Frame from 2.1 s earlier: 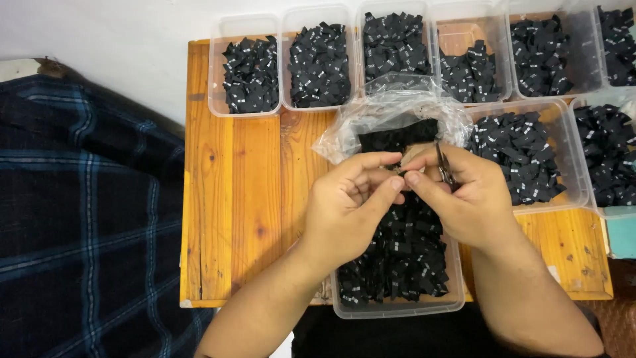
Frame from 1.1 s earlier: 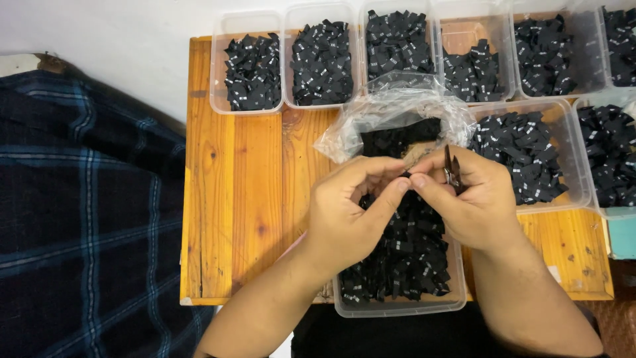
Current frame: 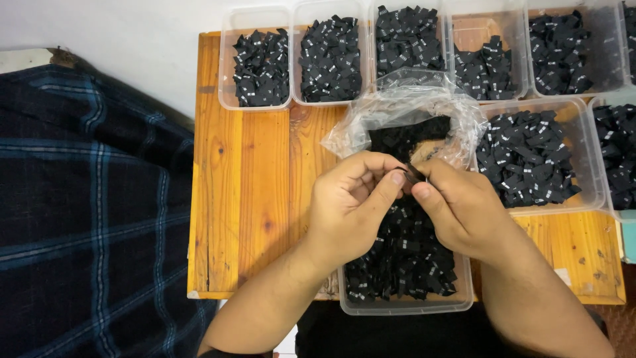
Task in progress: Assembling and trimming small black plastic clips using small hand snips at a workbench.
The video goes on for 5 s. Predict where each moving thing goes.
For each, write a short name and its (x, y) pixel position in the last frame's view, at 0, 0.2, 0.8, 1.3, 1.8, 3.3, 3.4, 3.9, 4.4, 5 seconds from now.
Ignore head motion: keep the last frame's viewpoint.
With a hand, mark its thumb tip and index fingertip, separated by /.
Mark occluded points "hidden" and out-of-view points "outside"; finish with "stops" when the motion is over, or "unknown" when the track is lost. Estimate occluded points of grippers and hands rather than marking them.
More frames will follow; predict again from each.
small black thread snips: (417, 174) (416, 175) (416, 177) (416, 179) (415, 178) (455, 174) (455, 175) (451, 174) (451, 173) (437, 184)
left hand: (400, 170)/(406, 166) (400, 172)/(407, 168) (405, 172)/(412, 172) (403, 174)/(409, 175) (404, 175)/(410, 176) (392, 163)/(395, 154) (390, 161)/(390, 152) (388, 163)/(381, 158) (395, 167)/(386, 152) (394, 165)/(385, 144)
right hand: (419, 183)/(409, 186) (418, 183)/(407, 187) (419, 183)/(411, 193) (420, 185)/(410, 193) (419, 184)/(410, 195) (419, 174)/(419, 160) (419, 175)/(420, 162) (414, 177)/(415, 165) (411, 183)/(416, 169) (400, 175)/(403, 173)

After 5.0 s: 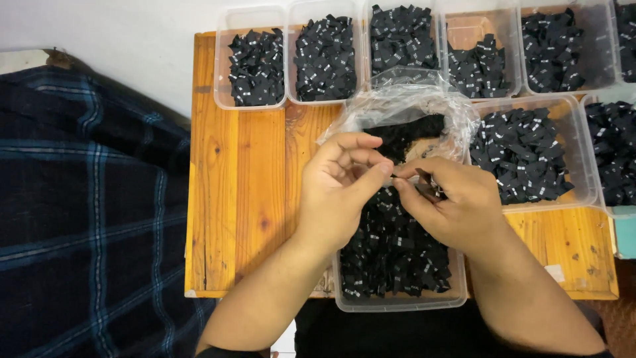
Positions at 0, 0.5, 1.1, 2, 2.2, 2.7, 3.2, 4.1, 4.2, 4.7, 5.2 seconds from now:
small black thread snips: (431, 182) (446, 170) (457, 163) (454, 165) (456, 162) (445, 159) (410, 174) (403, 177) stops
small black tag with white print: (392, 175) (399, 174) (405, 173) (397, 174) (400, 173) (383, 162) (390, 168) (383, 173) stops
left hand: (388, 163)/(379, 142) (390, 157)/(390, 133) (397, 174)/(395, 165) (405, 180)/(406, 166) (405, 180)/(406, 167) (384, 165)/(385, 153) (387, 173)/(390, 162) (391, 178)/(393, 169) stops
right hand: (394, 174)/(397, 171) (410, 179)/(409, 174) (423, 174)/(419, 172) (415, 175)/(418, 175) (418, 171)/(420, 172) (437, 174)/(409, 158) (414, 190)/(402, 187) (411, 191)/(399, 196) stops

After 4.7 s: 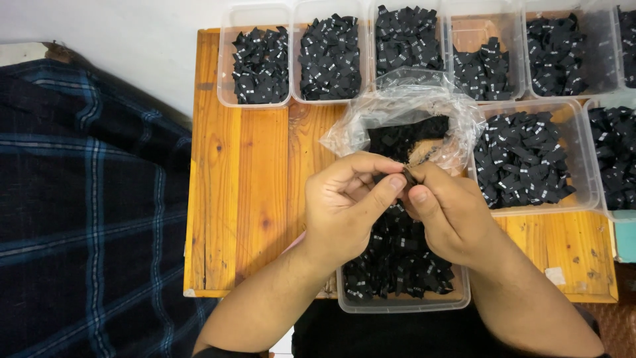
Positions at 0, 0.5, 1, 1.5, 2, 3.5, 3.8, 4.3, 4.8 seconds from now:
small black thread snips: (409, 178) (409, 178) (409, 176) (409, 179) (409, 180) (463, 160) (477, 154) (528, 134) (619, 86)
small black tag with white print: (392, 174) (392, 174) (393, 169) (395, 175) (395, 176) (408, 169) (417, 158) (470, 127) hidden
left hand: (398, 179)/(400, 170) (398, 178)/(400, 169) (394, 175)/(392, 167) (397, 179)/(389, 161) (398, 181)/(390, 162) (395, 179)/(408, 155) (392, 163)/(391, 143) (386, 142)/(389, 132) (369, 141)/(373, 133)
right hand: (417, 191)/(406, 199) (414, 189)/(403, 198) (419, 188)/(413, 206) (417, 189)/(406, 202) (417, 192)/(400, 199) (429, 163)/(430, 170) (440, 155)/(436, 153) (487, 126)/(492, 122) (583, 74)/(580, 82)

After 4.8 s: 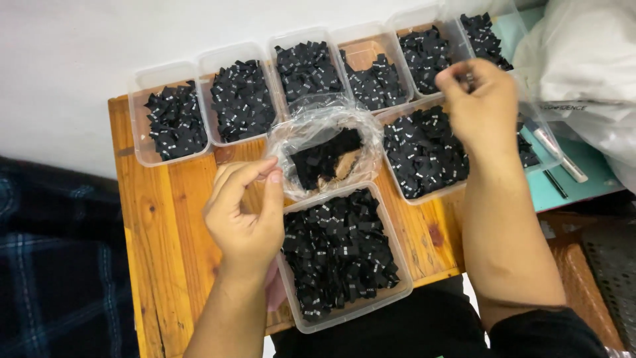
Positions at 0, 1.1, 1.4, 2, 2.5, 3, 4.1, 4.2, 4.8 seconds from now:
small black thread snips: (468, 80) (352, 225) (345, 226) (351, 158) (367, 160) (353, 189) (358, 174) (358, 175) (354, 169)
small black tag with white print: hidden hidden hidden (314, 170) (337, 172) (318, 193) (314, 182) (314, 182) (320, 182)
left hand: (275, 170)/(275, 163) (264, 169)/(267, 161) (260, 169)/(263, 161) (320, 194)/(304, 170) (335, 222)/(324, 176) (317, 196)/(316, 185) (301, 182)/(296, 174) (300, 183)/(294, 173) (316, 188)/(310, 170)
right hand: (441, 75)/(442, 81) (357, 232)/(345, 217) (352, 232)/(360, 220) (317, 173)/(327, 171) (342, 175)/(345, 176) (324, 200)/(325, 196) (326, 187)/(326, 183) (327, 187)/(327, 183) (327, 179)/(325, 176)

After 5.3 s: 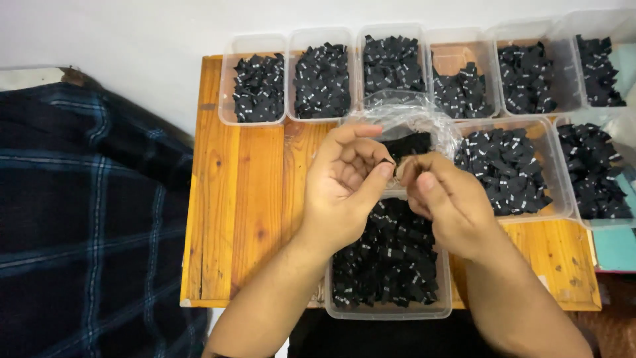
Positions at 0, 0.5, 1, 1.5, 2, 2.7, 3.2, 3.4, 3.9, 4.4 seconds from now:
small black thread snips: (417, 174) (395, 188) (395, 188) (393, 188) (402, 179) (420, 187) (427, 183) (429, 172) stops
small black tag with white print: (389, 163) (377, 181) (378, 181) (378, 182) (378, 174) (385, 175) (391, 186) (387, 176) stops
left hand: (389, 163)/(378, 125) (383, 186)/(366, 145) (381, 185)/(363, 145) (381, 185)/(361, 144) (378, 180)/(371, 159) (378, 174)/(379, 151) (381, 182)/(385, 170) (374, 176)/(378, 165) (373, 176)/(377, 166) (384, 180)/(386, 171)
right hand: (423, 172)/(398, 187) (400, 190)/(392, 211) (399, 192)/(390, 207) (395, 194)/(388, 208) (405, 181)/(397, 201) (384, 187)/(388, 183) (394, 188)/(393, 186) (413, 174)/(398, 168) (403, 177)/(402, 169) (396, 177)/(395, 176)

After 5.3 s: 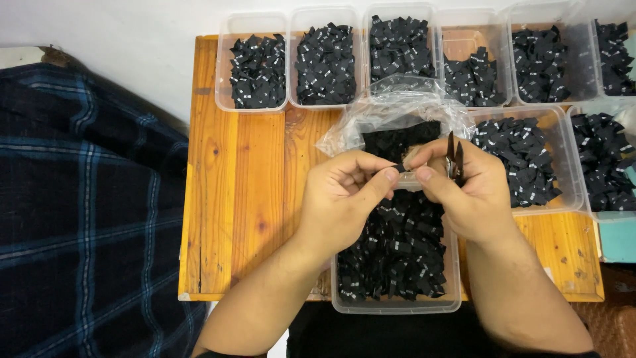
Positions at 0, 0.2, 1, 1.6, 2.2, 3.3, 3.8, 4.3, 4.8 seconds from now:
small black thread snips: (454, 163) (449, 167) (447, 165) (448, 163) (445, 165) (414, 168) (411, 175) stops
small black tag with white print: (399, 167) (402, 170) (404, 177) (408, 180) (410, 180) (390, 165) stops
left hand: (392, 169)/(396, 164) (398, 172)/(400, 164) (415, 180)/(416, 165) (404, 177)/(408, 170) (413, 184)/(408, 173) (387, 173)/(389, 162) stops
right hand: (416, 165)/(412, 158) (405, 172)/(409, 163) (414, 174)/(410, 176) (422, 177)/(412, 176) (420, 175)/(412, 179) (412, 178)/(406, 163) (410, 182)/(401, 174) stops

